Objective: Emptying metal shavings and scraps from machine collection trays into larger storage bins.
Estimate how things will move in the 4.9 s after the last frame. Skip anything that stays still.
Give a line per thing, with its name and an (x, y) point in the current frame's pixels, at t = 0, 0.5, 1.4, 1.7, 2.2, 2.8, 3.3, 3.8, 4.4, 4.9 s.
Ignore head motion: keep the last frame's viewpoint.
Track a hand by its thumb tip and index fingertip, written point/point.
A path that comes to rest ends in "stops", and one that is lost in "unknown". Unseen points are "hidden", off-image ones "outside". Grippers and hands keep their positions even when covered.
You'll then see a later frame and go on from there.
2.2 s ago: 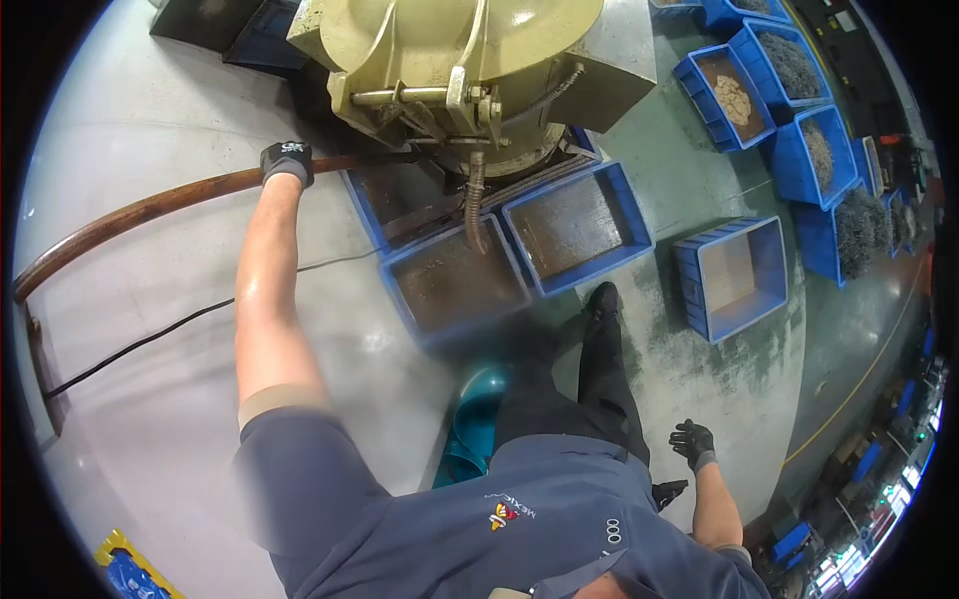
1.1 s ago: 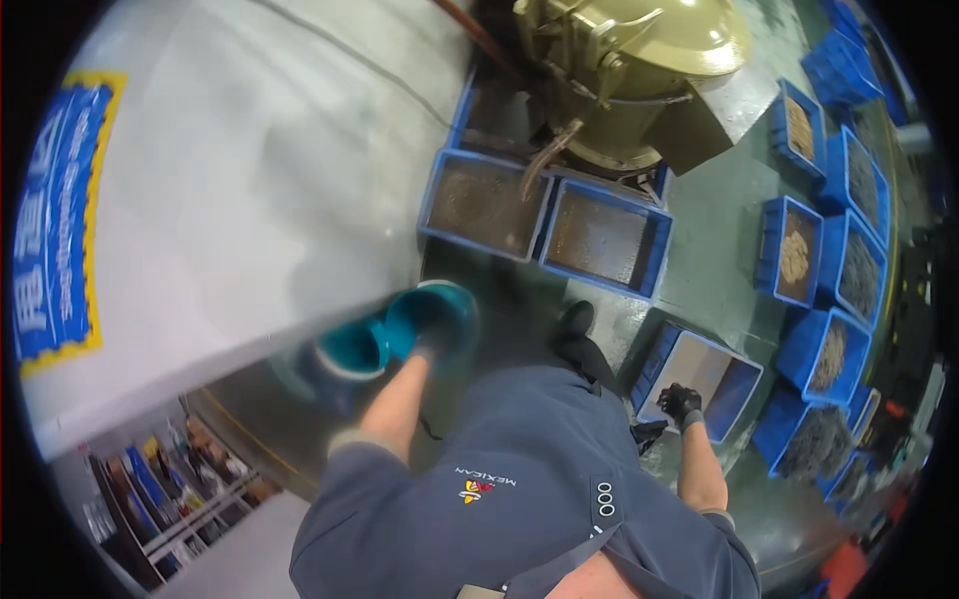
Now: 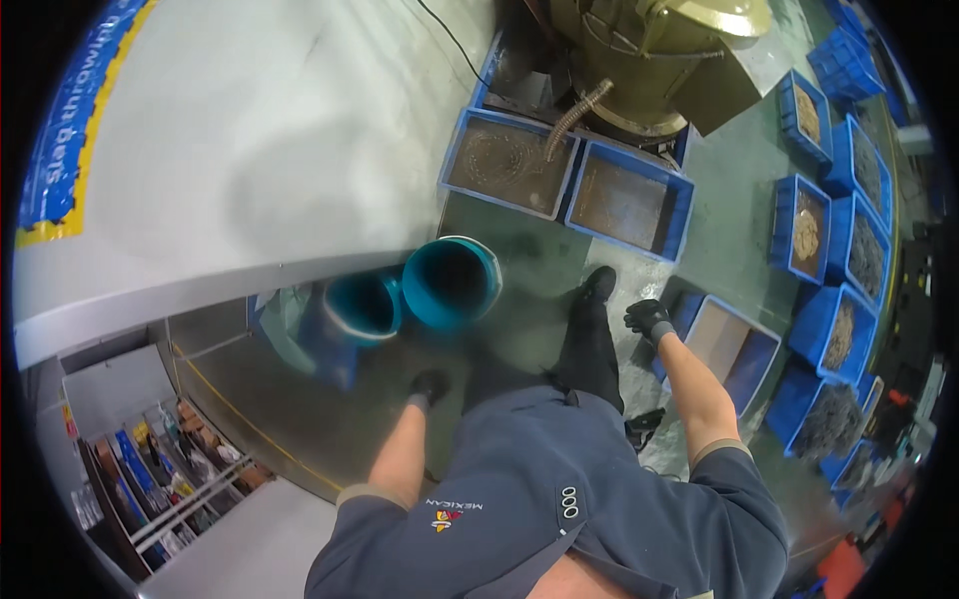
teal plastic bucket: (451, 282) (489, 271) (620, 309) (644, 312) (640, 322) stops
ribbed drain hose: (574, 115) (574, 115) (574, 115) (574, 115) (574, 115) (588, 106) (567, 105) (553, 120) (558, 119) (554, 111)
left hand: (451, 370)/(451, 368) (420, 414)/(426, 415) (444, 369)/(445, 373) (451, 347)/(450, 351) (480, 243)/(474, 245) (575, 141)/(577, 139) (554, 149)/(554, 146) (538, 168)/(536, 167) (537, 187)/(538, 185) (531, 181)/(533, 177)
right hand: (639, 302)/(633, 308) (513, 311)/(519, 296) (640, 343)/(641, 338) (650, 346)/(649, 346) (593, 407)/(590, 413) (512, 395)/(506, 395) (516, 395)/(512, 395) (508, 394)/(503, 394) (504, 387)/(497, 388) (510, 380)/(502, 380)

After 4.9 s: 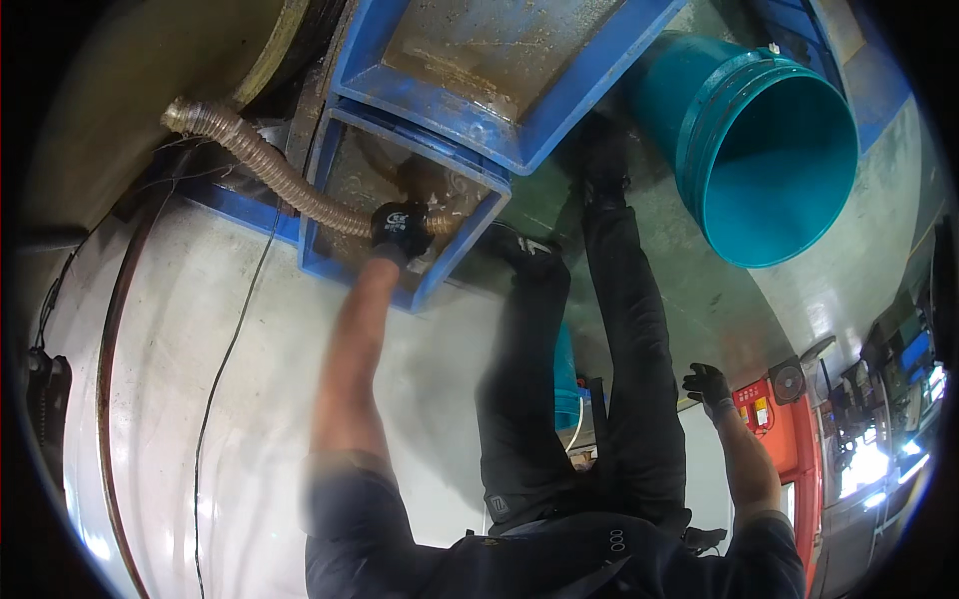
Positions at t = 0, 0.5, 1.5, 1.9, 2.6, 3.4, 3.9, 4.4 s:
left hand: (426, 227)/(419, 214) (420, 231)/(412, 224) (410, 240)/(407, 231) (412, 241)/(408, 232) (410, 245)/(404, 235) stops

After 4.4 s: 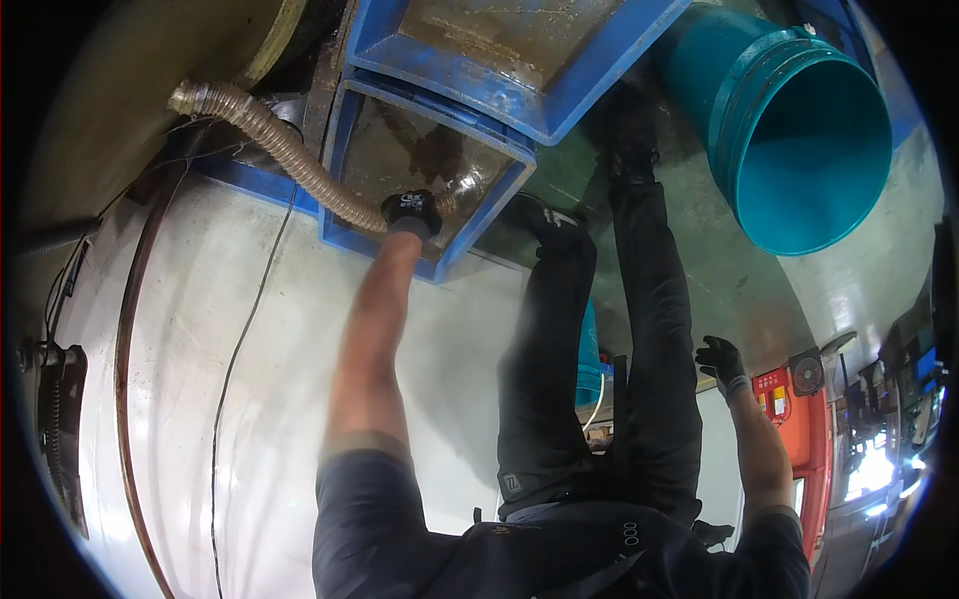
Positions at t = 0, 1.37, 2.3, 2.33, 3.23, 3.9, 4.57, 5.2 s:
left hand: (431, 216)/(427, 208) (440, 210)/(431, 201) (442, 209)/(433, 200) (442, 209)/(433, 200) (442, 206)/(435, 196) (445, 204)/(436, 195) (447, 203)/(437, 192) (443, 198)/(439, 179)

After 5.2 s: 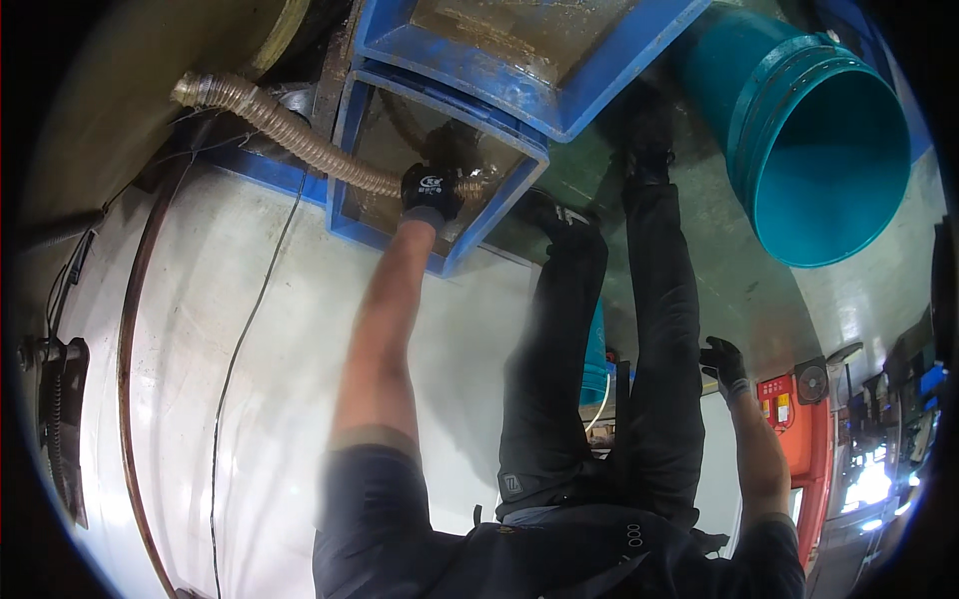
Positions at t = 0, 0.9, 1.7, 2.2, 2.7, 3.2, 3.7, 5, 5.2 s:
left hand: (454, 192)/(451, 173) (451, 194)/(446, 176) (454, 200)/(445, 180) (455, 201)/(444, 182) (453, 197)/(443, 184) (455, 198)/(445, 178) (456, 196)/(446, 179) (454, 202)/(444, 192) (454, 204)/(443, 194)

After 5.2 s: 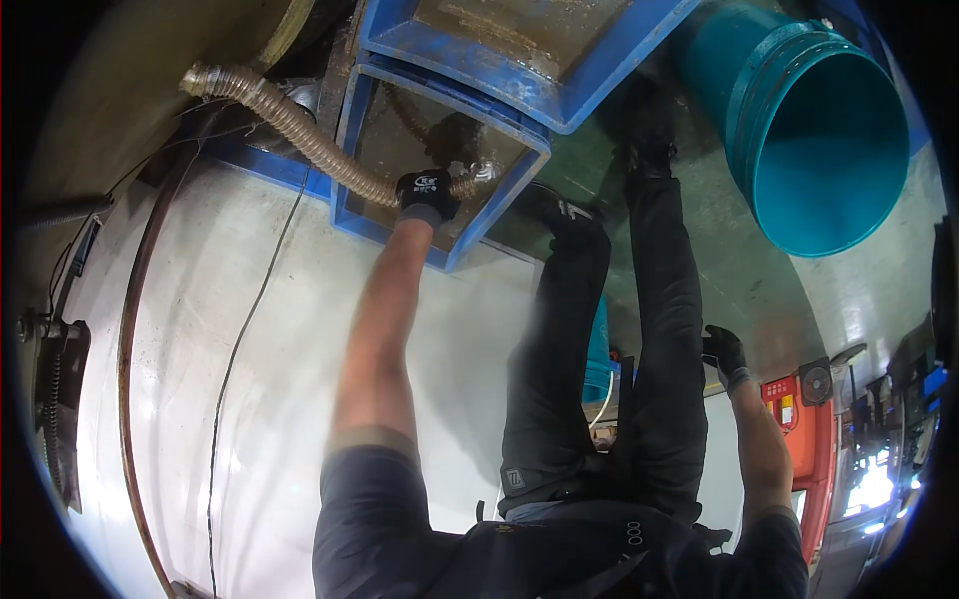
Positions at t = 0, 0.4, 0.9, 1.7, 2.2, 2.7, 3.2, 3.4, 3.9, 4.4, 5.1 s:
ribbed drain hose: (324, 153) (325, 153) (325, 150) (373, 70) (454, 116) stops
blue collection tray with worn rim: (433, 159) (433, 159) (433, 159) (433, 159) (433, 159) (427, 158) (443, 175) (449, 173) (469, 174) (535, 201) (571, 220)
blue collection tray: (521, 27) (521, 27) (521, 27) (521, 27) (521, 27) (521, 27) outside outside outside (527, 9) outside
left hand: (455, 198)/(445, 187) (458, 196)/(445, 186) (458, 194)/(448, 178) (565, 5)/outside (526, 157)/(508, 136) (489, 214)/(504, 203) (489, 200)/(493, 193) (484, 197)/(484, 190) (532, 205)/(529, 199) (601, 231)/(595, 225) (643, 253)/(629, 250)
right hand: (715, 328)/(708, 328) (715, 328)/(707, 327) (715, 326)/(707, 327) (718, 330)/(712, 330) (749, 273)/(737, 274) (626, 158)/(604, 152) (553, 112)/(555, 90) (522, 97)/(526, 73) (554, 80)/(556, 55) (559, 87)/(561, 60) (496, 56)/(499, 22)

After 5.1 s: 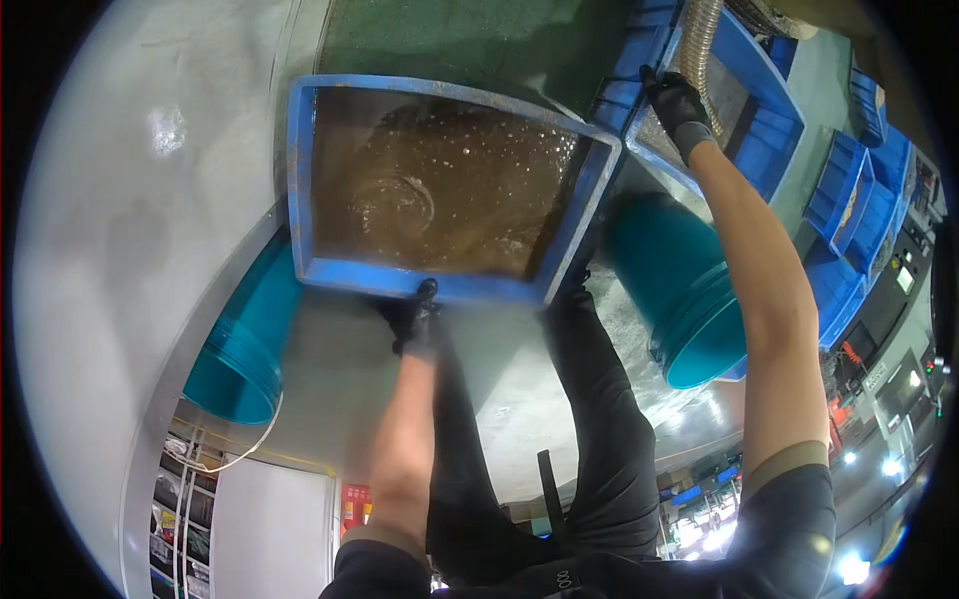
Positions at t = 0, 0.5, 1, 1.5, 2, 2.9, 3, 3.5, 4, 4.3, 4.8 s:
blue collection tray with worn rim: (442, 187) (442, 191) (448, 190) (448, 190) (448, 190) (438, 200) (443, 201) (479, 275) (558, 464) (658, 549) (717, 520)
blue collection tray: (716, 105) (691, 76) (578, 10) (504, 16) outside stops
left hand: (435, 288)/(410, 273) (437, 299)/(390, 283) (463, 320)/(466, 312) (443, 331)/(452, 318) (331, 269)/(324, 255) (278, 151)/(296, 143) (283, 153)/(301, 142) (294, 227)/(303, 207) (217, 424)/(234, 369) outside outside/(780, 527)
right hand: (647, 75)/(663, 77) (623, 63)/(643, 70) (443, 5)/outside (648, 53)/(662, 73) (641, 114)/(648, 103) (576, 226)/(573, 213) (582, 230)/(578, 219) (611, 309)/(605, 295) (684, 465)/(679, 441) (726, 515)/(727, 495) (706, 513)/(723, 495)

